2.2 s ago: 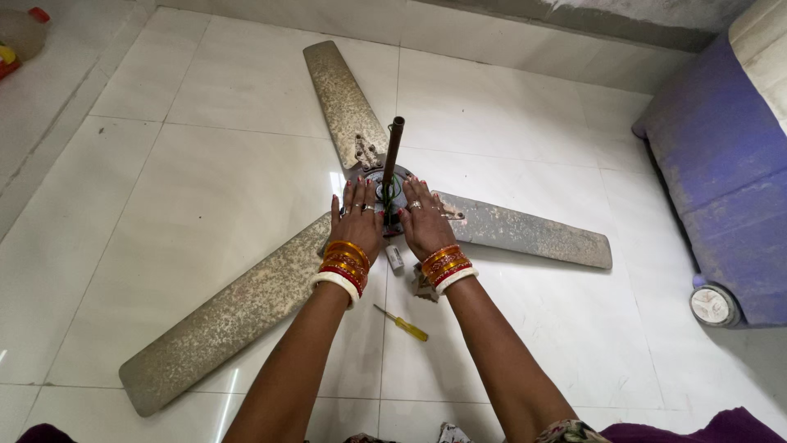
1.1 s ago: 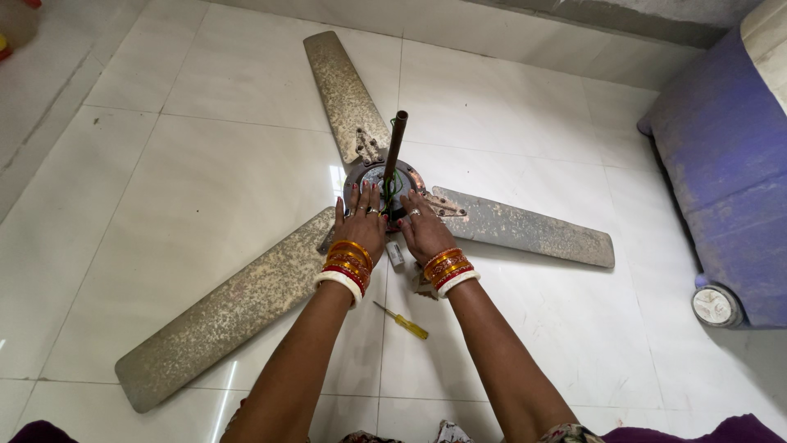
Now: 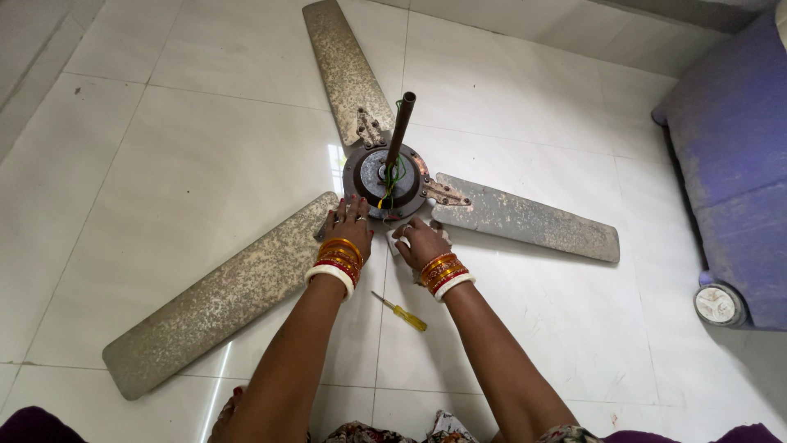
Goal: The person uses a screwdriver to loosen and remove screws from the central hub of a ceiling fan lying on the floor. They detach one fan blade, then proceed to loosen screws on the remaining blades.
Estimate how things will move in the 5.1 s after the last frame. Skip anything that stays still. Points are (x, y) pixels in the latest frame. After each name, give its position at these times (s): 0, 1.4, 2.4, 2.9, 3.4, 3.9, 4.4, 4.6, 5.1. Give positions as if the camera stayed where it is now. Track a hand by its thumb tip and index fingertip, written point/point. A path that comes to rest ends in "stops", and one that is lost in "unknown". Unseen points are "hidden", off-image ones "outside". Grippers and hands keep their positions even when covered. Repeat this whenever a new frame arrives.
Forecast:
yellow-handled screwdriver: (402, 314) hidden (453, 179) (444, 180) (433, 180) (438, 168) (430, 166) stops
left hand: (368, 231)/(363, 199) (398, 228)/(399, 226) (387, 224)/(376, 191) (385, 231)/(379, 197) stops
right hand: (400, 246)/(399, 239) (410, 238)/(410, 239) (454, 181)/(456, 173) (452, 183)/(451, 173) (443, 174)/(437, 171) (426, 177)/(432, 166) (435, 174)/(430, 153) (437, 175)/(431, 158) (442, 172)/(442, 143)

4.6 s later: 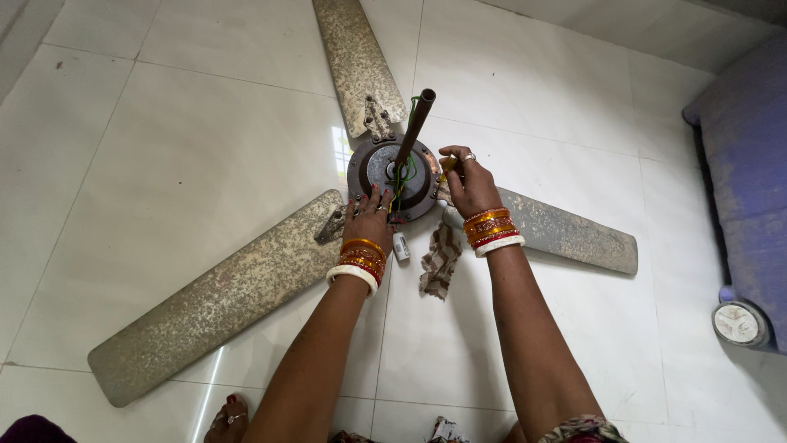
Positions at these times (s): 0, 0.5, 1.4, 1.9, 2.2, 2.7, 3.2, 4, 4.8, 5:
yellow-handled screwdriver: (445, 169) (447, 172) (452, 166) (456, 166) (470, 156) (460, 160) (455, 162) (449, 162) (454, 158) (456, 162)
right hand: (449, 172)/(444, 154) (454, 169)/(457, 139) (445, 171)/(442, 151) (455, 169)/(450, 151) (477, 154)/(482, 136) (461, 160)/(462, 144) (460, 156)/(460, 138) (452, 152)/(457, 130) (446, 154)/(447, 152) (449, 153)/(461, 155)

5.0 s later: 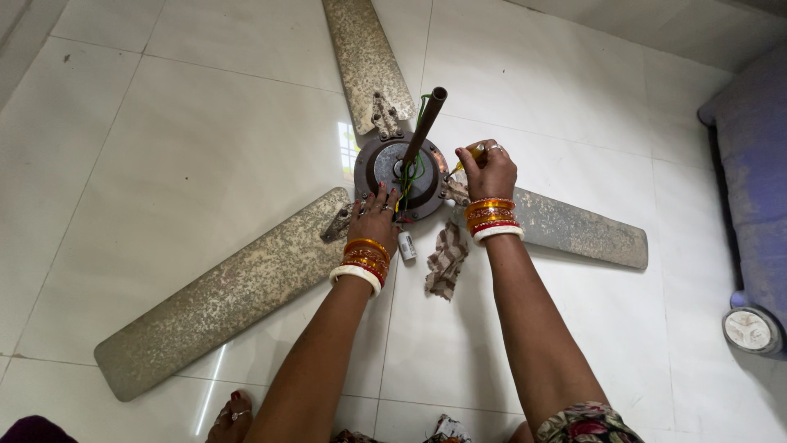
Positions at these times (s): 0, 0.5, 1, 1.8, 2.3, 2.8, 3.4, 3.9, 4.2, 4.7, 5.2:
right hand: (459, 151)/(471, 153) (455, 155)/(459, 137) (460, 160)/(455, 148) (465, 158)/(463, 136) (469, 153)/(473, 140) (466, 146)/(470, 134) (462, 149)/(462, 134) (479, 159)/(464, 155) (486, 165)/(477, 153) (471, 153)/(481, 128) (469, 152)/(475, 134)

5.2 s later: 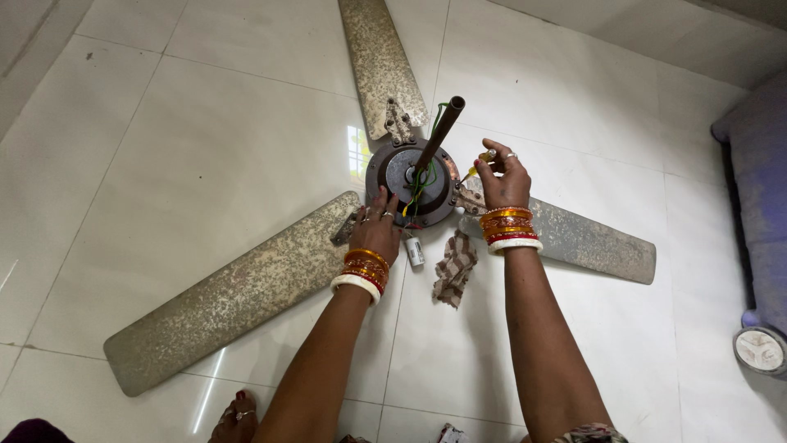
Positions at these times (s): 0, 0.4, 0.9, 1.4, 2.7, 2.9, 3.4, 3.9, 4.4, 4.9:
yellow-handled screwdriver: (475, 169) (472, 174) (400, 200) (396, 199) (393, 205) (393, 205) (393, 204) (395, 201) stops
left hand: (399, 230)/(394, 193) (377, 236)/(370, 199) stops
right hand: (478, 161)/(485, 143) (478, 168)/(479, 155) (408, 199)/(405, 183) (400, 201)/(398, 186) (400, 209)/(388, 191) (399, 210)/(385, 192) (402, 210)/(385, 191) (392, 206)/(390, 187) (390, 201)/(390, 177) (395, 198)/(395, 186)

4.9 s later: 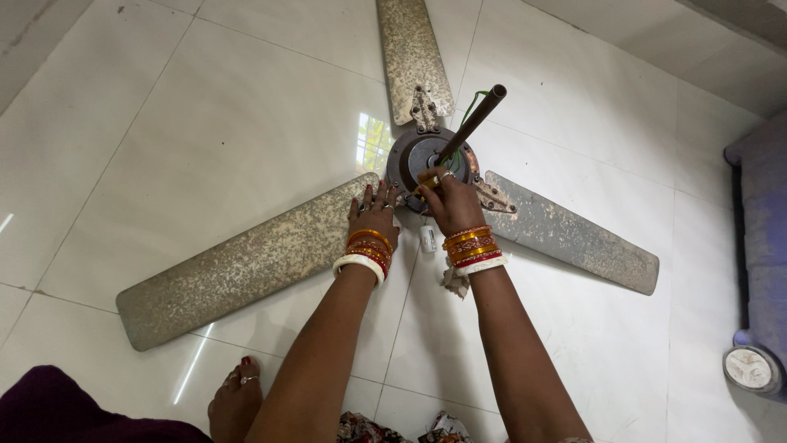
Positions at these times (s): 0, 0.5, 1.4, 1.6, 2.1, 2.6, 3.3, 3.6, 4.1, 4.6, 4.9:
left hand: (397, 229)/(395, 188) (397, 230)/(395, 189) (421, 181)/(423, 172) (430, 182)/(419, 174) (426, 181)/(421, 171) (428, 182)/(430, 170) (427, 185)/(408, 172) (423, 182)/(415, 173) (420, 177)/(430, 156) (424, 186)/(408, 177) (425, 184)/(417, 174)
right hand: (423, 188)/(424, 176) (412, 190)/(409, 182) (422, 193)/(421, 161) (414, 197)/(413, 170) (421, 193)/(420, 161) (425, 191)/(424, 176) (417, 193)/(414, 160) (418, 192)/(419, 148) (422, 191)/(430, 141) (416, 192)/(414, 160) (417, 197)/(429, 140)

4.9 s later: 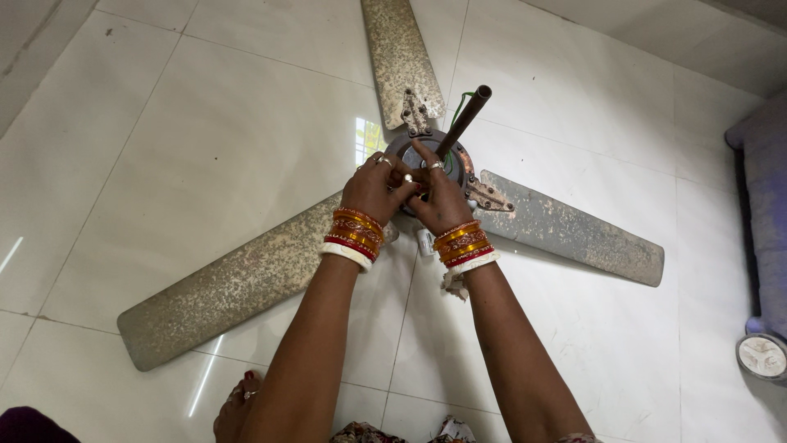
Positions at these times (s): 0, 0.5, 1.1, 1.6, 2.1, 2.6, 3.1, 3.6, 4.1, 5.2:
left hand: (415, 185)/(406, 176) (414, 182)/(409, 172) (415, 189)/(401, 182) (414, 187)/(410, 175) (416, 179)/(409, 169) (380, 172)/(388, 164) (371, 176)/(380, 166) (392, 167)/(391, 154) (389, 171)/(389, 161) (391, 166)/(396, 158)
right hand: (409, 199)/(417, 141) (411, 200)/(411, 147) (404, 201)/(406, 154) (413, 197)/(408, 152) (415, 195)/(407, 147) (409, 182)/(403, 156) (399, 180)/(392, 157) (389, 180)/(394, 123) (397, 186)/(390, 134) (395, 182)/(394, 170)

